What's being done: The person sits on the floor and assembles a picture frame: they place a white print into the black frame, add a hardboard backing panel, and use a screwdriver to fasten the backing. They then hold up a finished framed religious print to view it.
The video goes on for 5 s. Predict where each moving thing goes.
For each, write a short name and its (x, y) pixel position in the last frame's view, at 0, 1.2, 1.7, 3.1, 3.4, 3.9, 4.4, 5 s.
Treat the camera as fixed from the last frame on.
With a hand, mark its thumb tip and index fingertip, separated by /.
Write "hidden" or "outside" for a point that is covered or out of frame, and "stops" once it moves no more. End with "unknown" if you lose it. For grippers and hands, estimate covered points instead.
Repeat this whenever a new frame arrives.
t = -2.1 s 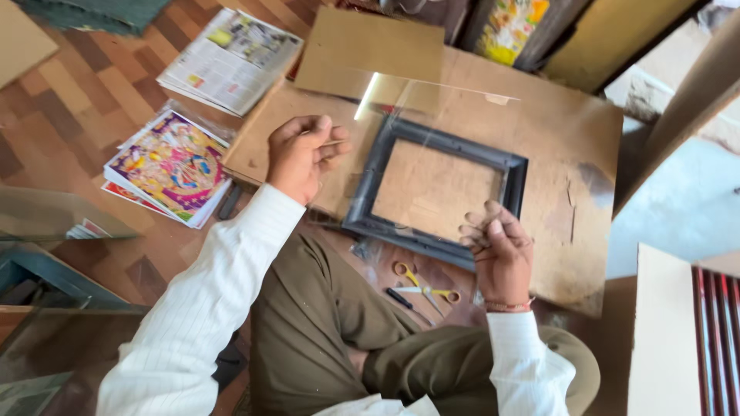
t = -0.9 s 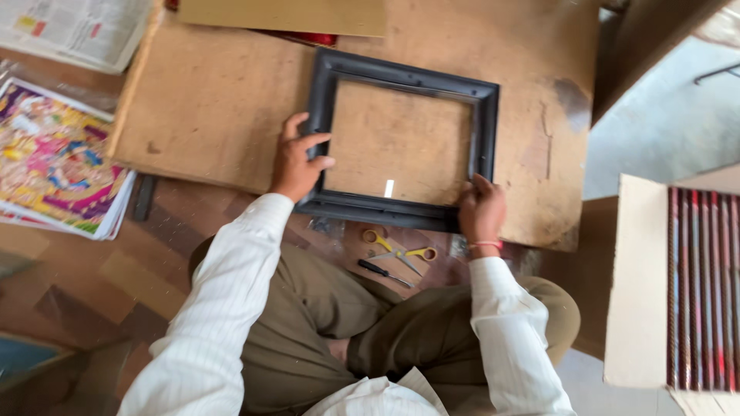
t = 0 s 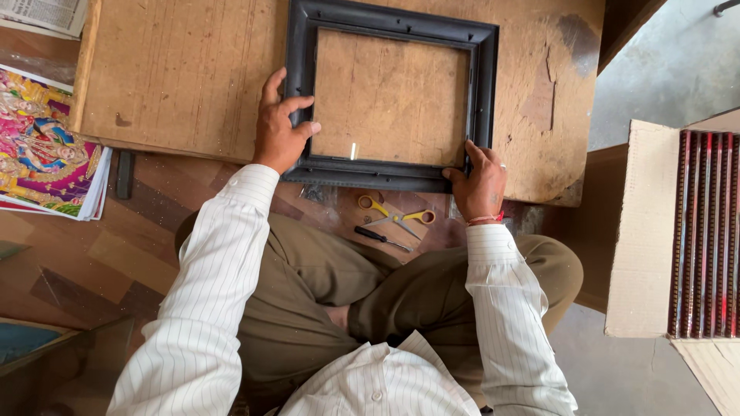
purple religious print with white back: (35, 141) (35, 141) (25, 130) outside outside outside outside (435, 38)
left hand: (317, 128)/(311, 104) (286, 81)/(261, 61) (100, 176)/(73, 163) outside outside outside outside (347, 57)/(343, 52)
right hand: (447, 172)/(469, 141) (465, 139)/(484, 131) (485, 142)/(489, 136) (442, 144)/(455, 155) (488, 115)/(508, 130) (712, 63)/(720, 78) (697, 75)/(698, 73) (508, 125)/(507, 120)

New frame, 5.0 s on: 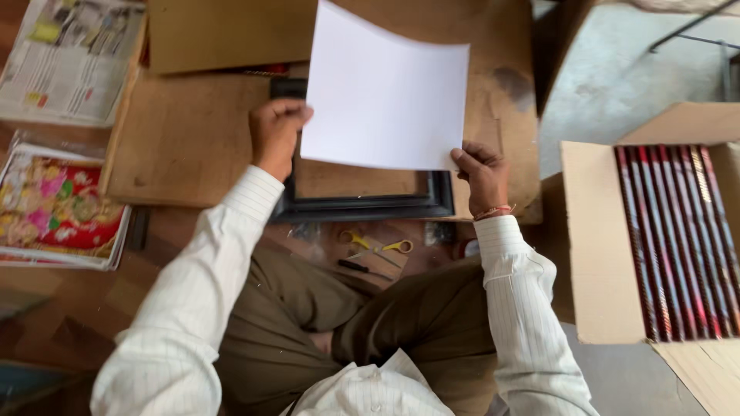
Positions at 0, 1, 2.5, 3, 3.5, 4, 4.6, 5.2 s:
black-backed picture frame with orange and gold front: (361, 156) (361, 144) stops
purple religious print with white back: (386, 95) (361, 145) stops
left hand: (311, 116)/(308, 112) (298, 167)/(268, 144) stops
right hand: (455, 157)/(456, 152) (429, 173)/(457, 154) stops

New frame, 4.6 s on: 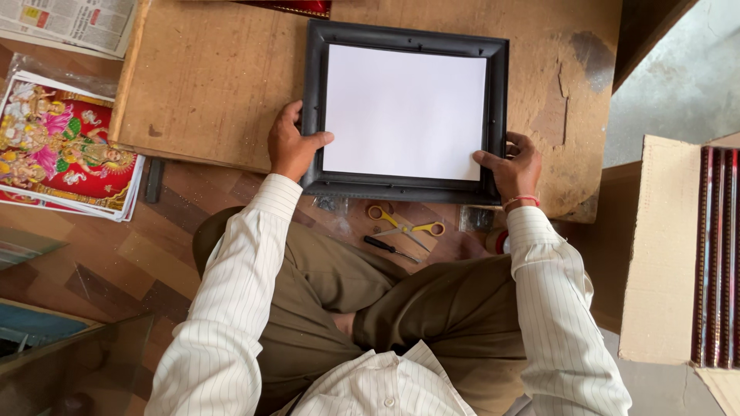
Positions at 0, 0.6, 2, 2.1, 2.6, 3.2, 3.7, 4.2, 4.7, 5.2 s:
brown hardboard backing panel: hidden outside outside outside outside (492, 32) (424, 110) (419, 108) (417, 111) (404, 117)
left hand: (330, 136)/(299, 103) (330, 135)/(300, 102) (334, 135)/(307, 99) (334, 133)/(307, 100) (342, 133)/(312, 100) (317, 104)/(301, 91) (302, 101)/(304, 93) (310, 109)/(308, 98) (310, 113)/(308, 100) (324, 129)/(309, 108)
right hand: (476, 155)/(508, 135) (475, 155)/(506, 134) outside outside outside (627, 133)/(610, 121) (546, 159)/(542, 133) (533, 154)/(529, 130) (526, 158)/(524, 134) (499, 168)/(503, 168)

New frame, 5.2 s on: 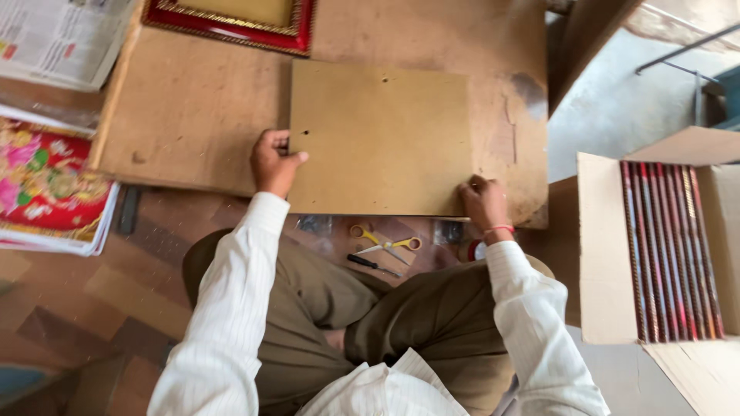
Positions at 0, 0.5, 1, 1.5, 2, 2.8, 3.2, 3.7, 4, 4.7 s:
clear glass pane: hidden hidden hidden (487, 195) (486, 233) (448, 240) (478, 226) (487, 221) hidden hidden
black-backed picture frame with orange and gold front: (379, 141) (372, 148) (355, 117) (485, 199) (481, 227) (436, 236) (478, 224) (485, 240) (427, 152) (397, 168)
purple religious print with white back: hidden hidden hidden (461, 182) (457, 216) (418, 234) (457, 220) (462, 212) hidden hidden
brown hardboard backing panel: (380, 140) (372, 148) (355, 117) hidden hidden hidden hidden hidden (428, 152) (397, 168)
left hand: (306, 153)/(292, 134) (317, 140)/(282, 123) (300, 126)/(276, 103) (322, 140)/(296, 139) (316, 215)/(273, 201) (277, 227)/(234, 217) (332, 214)/(291, 216) (325, 187)/(297, 183) (338, 161)/(304, 140) (323, 175)/(292, 164)
right hand: (464, 184)/(468, 184) (440, 142)/(465, 138) (449, 147)/(467, 139) (655, 194)/(675, 166) (595, 227)/(635, 215) (607, 233)/(641, 219) (612, 213)/(634, 199) (602, 213)/(620, 196) (518, 177)/(528, 166) (537, 238)/(531, 228)

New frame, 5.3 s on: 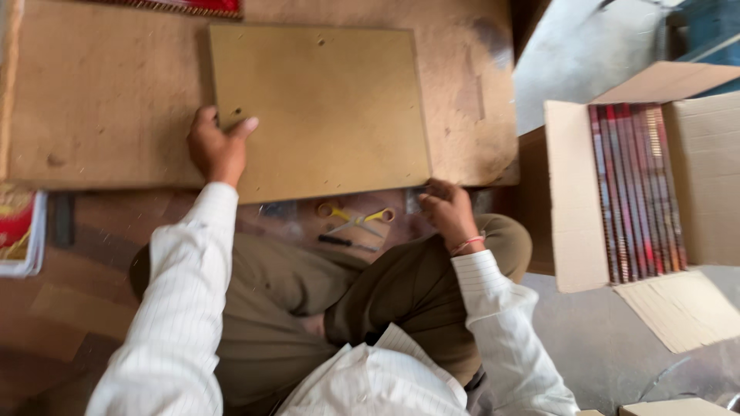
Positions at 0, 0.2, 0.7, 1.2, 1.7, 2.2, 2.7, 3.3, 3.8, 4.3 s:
black-backed picture frame with orange and gold front: (321, 112) (293, 122) (287, 115) (319, 108) (324, 103) (330, 111) (327, 104) stops
brown hardboard backing panel: (321, 112) (293, 122) (287, 115) (319, 108) (324, 103) (330, 111) (327, 104) stops
black-handled screwdriver: (345, 243) (345, 243) (345, 243) (345, 243) (345, 243) (345, 243) (397, 206) (468, 157) (466, 156) (473, 157)
left hand: (256, 124)/(223, 114) (246, 122)/(209, 111) (234, 118)/(203, 105) (249, 120)/(218, 111) (258, 116)/(226, 108) (256, 112)/(226, 106) (256, 114)/(225, 106) (248, 119)/(217, 111) stops
right hand: (421, 197)/(422, 185) (396, 204)/(405, 188) (377, 200)/(410, 173) (424, 183)/(423, 172) (441, 166)/(444, 154) (364, 231)/(366, 221) (352, 227)/(352, 219) (462, 155)/(468, 148) (460, 154)/(467, 150) (475, 150)/(475, 151)

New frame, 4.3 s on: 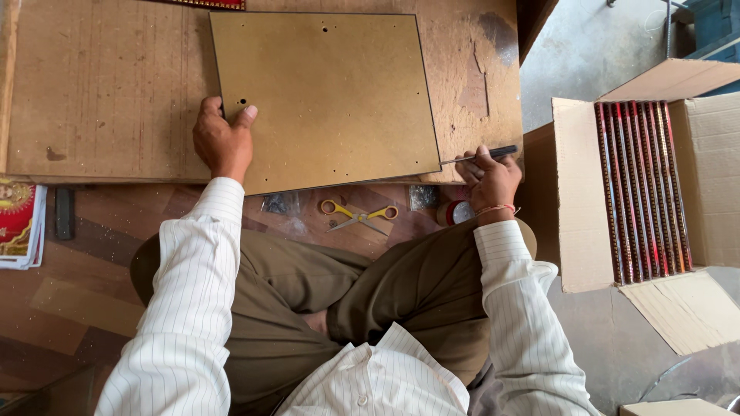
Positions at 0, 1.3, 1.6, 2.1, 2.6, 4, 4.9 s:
purple religious print with white back: hidden hidden hidden (326, 121) (326, 121) (340, 98) (330, 97)
brown hardboard backing panel: (328, 99) (338, 87) (345, 79) outside outside (465, 44) (465, 44)
black-handled screwdriver: (483, 155) (498, 138) (482, 87) (494, 90) (504, 93) (437, 127) (438, 123)
left hand: (253, 110)/(222, 102) (250, 105)/(225, 103) (246, 99)/(223, 97) (211, 75)/(217, 112) (239, 101)/(222, 91) (333, 153)/(315, 110) (298, 146)/(301, 109)
right hand: (484, 148)/(484, 149) (492, 134)/(485, 138) (469, 92)/(453, 91) (527, 37)/(507, 40) (507, 60)/(499, 65) (408, 135)/(422, 130) (410, 134)/(423, 126)

